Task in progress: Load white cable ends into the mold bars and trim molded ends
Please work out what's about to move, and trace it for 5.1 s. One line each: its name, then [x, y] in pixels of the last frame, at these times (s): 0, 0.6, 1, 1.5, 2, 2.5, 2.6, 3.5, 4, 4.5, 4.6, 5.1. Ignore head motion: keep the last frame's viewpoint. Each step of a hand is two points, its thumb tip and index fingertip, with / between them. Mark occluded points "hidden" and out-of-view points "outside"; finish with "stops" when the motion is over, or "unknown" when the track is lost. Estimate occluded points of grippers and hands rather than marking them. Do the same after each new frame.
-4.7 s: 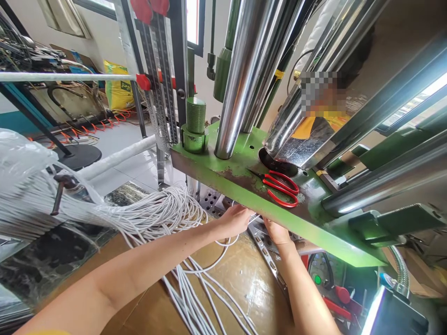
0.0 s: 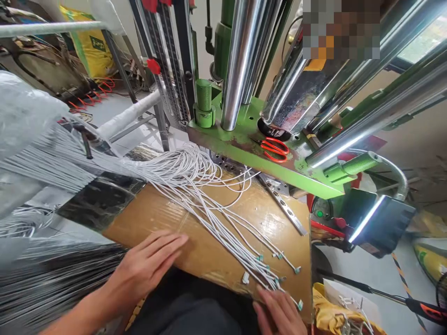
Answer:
metal mold bar: [283, 205] [283, 205] [283, 205] [283, 205] [283, 205] [283, 205] [278, 201] [254, 221] stops
bunch of white cables: [244, 256] [245, 223] [247, 223] [248, 248] [241, 246] [233, 231] [233, 228] [238, 257] [240, 258] [241, 252] [242, 246] [240, 241]
left hand: [174, 253]/[188, 243] [224, 219]/[229, 216] [234, 214]/[231, 218] [238, 260]/[233, 270] [253, 246]/[245, 265] [244, 241]/[238, 238] [244, 240]/[235, 236] [242, 260]/[250, 262] [242, 259]/[252, 260] [245, 253]/[249, 258] [248, 248]/[247, 253] [241, 238]/[248, 240]

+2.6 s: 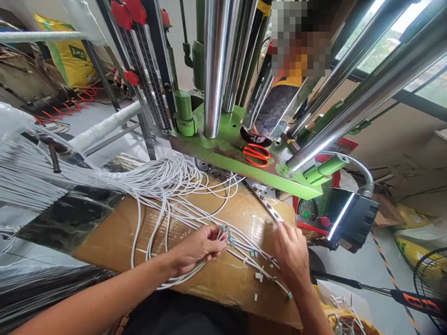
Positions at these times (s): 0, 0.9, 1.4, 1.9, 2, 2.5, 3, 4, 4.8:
metal mold bar: [266, 205] [244, 227] stops
bunch of white cables: [220, 236] [226, 267] [228, 268] [230, 261] [231, 254] [228, 250] [230, 246] [226, 238] [225, 235]
left hand: [231, 247]/[222, 244] [229, 269]/[238, 271] [229, 268]/[241, 268] [233, 262]/[238, 266] [236, 255]/[235, 261] [228, 246]/[236, 247] [230, 241]/[239, 242] [228, 226]/[238, 225] [235, 215]/[237, 209]
right hand: [274, 235]/[272, 228] [244, 257]/[245, 238] [243, 257]/[243, 236] [241, 256]/[242, 235] [237, 257]/[242, 233] [236, 257]/[240, 237] [237, 256]/[241, 235] stops

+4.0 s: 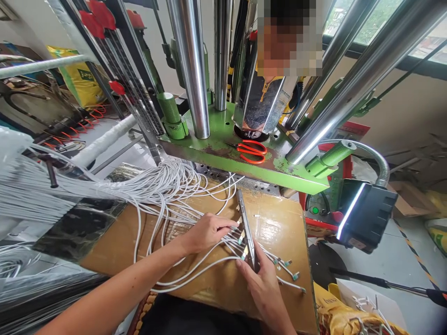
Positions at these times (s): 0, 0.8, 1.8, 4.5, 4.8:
metal mold bar: [247, 230] [246, 230] [247, 230] [274, 248] [274, 248]
bunch of white cables: [230, 183] [230, 183] [230, 183] [233, 171] [235, 170]
bunch of white cables: [227, 240] [225, 237] hidden [242, 240] [242, 240]
left hand: [229, 227]/[240, 226] [234, 216]/[237, 209] unknown
right hand: [239, 256]/[244, 234] [239, 255]/[244, 233] [239, 257]/[244, 234] [265, 165]/[266, 162] [268, 170]/[263, 168]

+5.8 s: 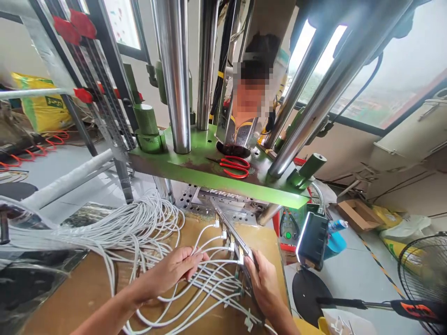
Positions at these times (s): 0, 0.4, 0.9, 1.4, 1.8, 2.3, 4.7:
metal mold bar: [233, 234] [255, 226] [256, 250] stops
bunch of white cables: [208, 249] [199, 278] [191, 271] [207, 282] [199, 286] [218, 295] [228, 274]
left hand: [205, 251]/[206, 263] [194, 295]/[197, 309] [189, 287]/[191, 304] [202, 296]/[211, 293] [205, 293]/[206, 298] [97, 200]/[97, 194] [237, 278]/[233, 282]
right hand: [247, 258]/[242, 256] [266, 254]/[264, 258] [201, 319]/[206, 282] [203, 279]/[194, 281] [201, 282]/[193, 281] [215, 284]/[204, 288] unknown

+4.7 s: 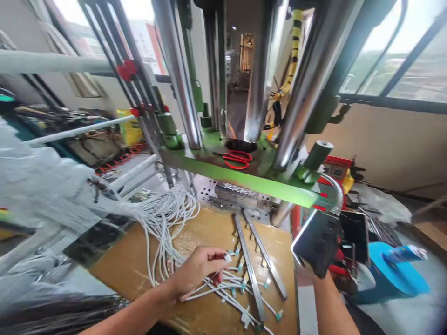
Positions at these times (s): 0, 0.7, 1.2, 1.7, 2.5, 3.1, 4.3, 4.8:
bunch of white cables: [222, 260] [198, 256] [194, 282] [194, 291] [193, 300] [195, 306] [186, 294] [187, 297]
red and black cutting pliers: hidden hidden [217, 317] [214, 324] outside outside [200, 334] outside
left hand: [229, 264]/[227, 269] [205, 251]/[205, 257] [197, 284]/[202, 290] [196, 295]/[199, 305] [194, 305]/[191, 318] [196, 307]/[195, 323] [186, 295]/[195, 298] [187, 306]/[188, 293]

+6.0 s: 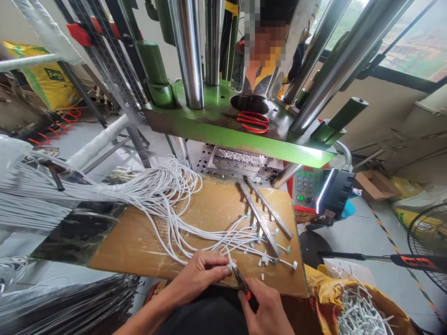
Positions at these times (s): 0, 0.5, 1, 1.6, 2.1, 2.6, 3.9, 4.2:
bunch of white cables: [230, 264] [228, 259] [229, 261] [231, 259] [231, 264] [230, 255] [241, 250] [238, 266]
red and black cutting pliers: [244, 288] [243, 284] [246, 288] [247, 284] [245, 285] [246, 280] [300, 291] [268, 266]
left hand: [232, 268]/[236, 275] [228, 262]/[237, 265] [221, 267]/[240, 260] [234, 264]/[240, 269] [235, 267]/[234, 282] [228, 241]/[233, 248] [238, 237]/[240, 245] [235, 255]/[238, 259]
right hand: [244, 292]/[235, 287] [248, 293]/[241, 268] [250, 299]/[241, 274] [251, 295]/[245, 268] [246, 295]/[237, 272] [241, 290]/[234, 274] [275, 285]/[276, 270] [249, 272]/[249, 259]

